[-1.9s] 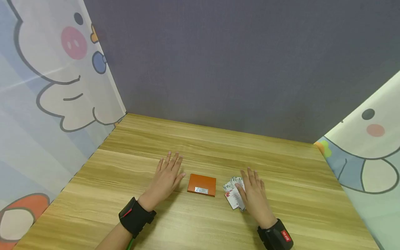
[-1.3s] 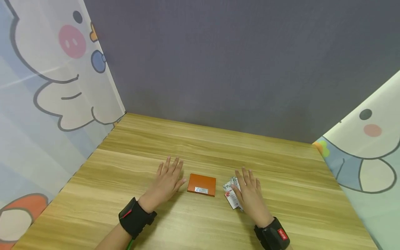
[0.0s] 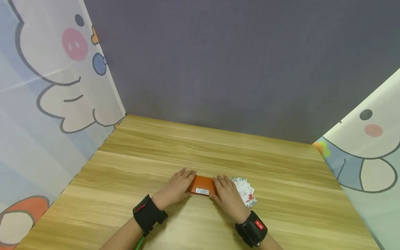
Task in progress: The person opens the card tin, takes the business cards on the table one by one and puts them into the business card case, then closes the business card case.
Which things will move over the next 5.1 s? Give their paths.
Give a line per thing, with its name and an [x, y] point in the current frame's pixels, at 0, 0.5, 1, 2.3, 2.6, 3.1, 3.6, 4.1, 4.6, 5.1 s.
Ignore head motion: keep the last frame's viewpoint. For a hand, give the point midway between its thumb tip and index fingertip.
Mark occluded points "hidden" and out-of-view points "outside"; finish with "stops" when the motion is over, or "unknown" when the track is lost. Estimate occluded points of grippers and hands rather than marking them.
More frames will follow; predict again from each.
white business card with red pattern: [248, 197] [248, 197] [248, 197] [248, 197] [248, 197] [248, 197] [248, 197] [248, 197] [248, 197] [233, 178]
left hand: [192, 187] [193, 187] [192, 187] [195, 182] stops
right hand: [211, 191] [209, 192] [209, 192] [214, 173] [216, 171] [217, 171] [216, 173] [218, 176] [235, 188] [239, 197]

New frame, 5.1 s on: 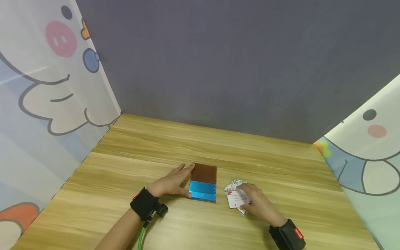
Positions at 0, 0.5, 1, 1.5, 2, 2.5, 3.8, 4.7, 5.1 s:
white business card with red pattern: [238, 199] [238, 199] [239, 198] [239, 198] [236, 192] [223, 182] [203, 179] [202, 185] [201, 187]
right hand: [240, 201] [240, 201] [239, 202] [240, 197] [240, 188] [229, 179] [207, 176] [204, 182] [204, 187]

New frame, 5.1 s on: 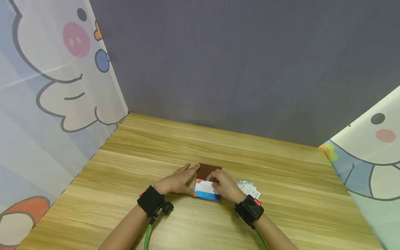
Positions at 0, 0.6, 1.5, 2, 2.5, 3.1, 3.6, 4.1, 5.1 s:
right hand: [210, 186] [210, 189] [218, 189] [233, 191] [246, 194] [251, 199] [249, 203] [246, 202] [245, 202]

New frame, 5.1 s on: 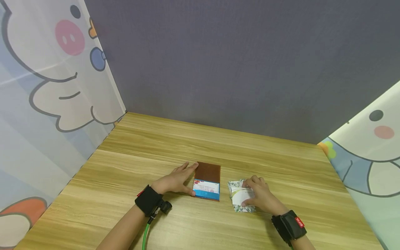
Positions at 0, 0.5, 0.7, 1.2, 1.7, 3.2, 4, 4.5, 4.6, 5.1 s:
white business card with yellow curve: [242, 197] [243, 195] [242, 194] [237, 187] [229, 181] [208, 177] [207, 179] [206, 181] stops
right hand: [243, 201] [244, 193] [245, 191] [243, 185] [235, 179] [212, 176] [209, 177] [209, 179] [209, 179] [209, 183]

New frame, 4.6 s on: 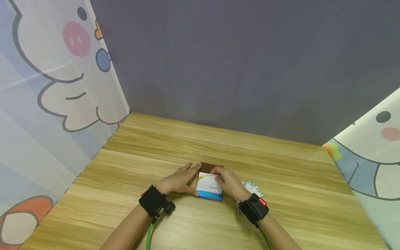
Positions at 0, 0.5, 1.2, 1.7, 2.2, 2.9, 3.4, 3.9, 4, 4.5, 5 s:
right hand: [213, 180] [213, 183] [212, 187] [212, 189] [212, 190] [222, 190] [238, 194] [247, 198] [248, 199] stops

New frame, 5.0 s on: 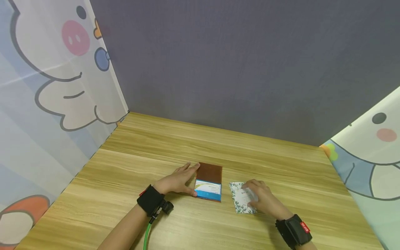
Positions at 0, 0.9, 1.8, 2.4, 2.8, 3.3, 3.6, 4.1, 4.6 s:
white business card with green leaves: [246, 196] [246, 195] [242, 189] [234, 184] [227, 182] [219, 179] [214, 178] [210, 178] [209, 179]
right hand: [247, 201] [247, 198] [248, 187] [237, 182] [230, 180] [222, 177] [217, 176] [212, 177] [210, 178]

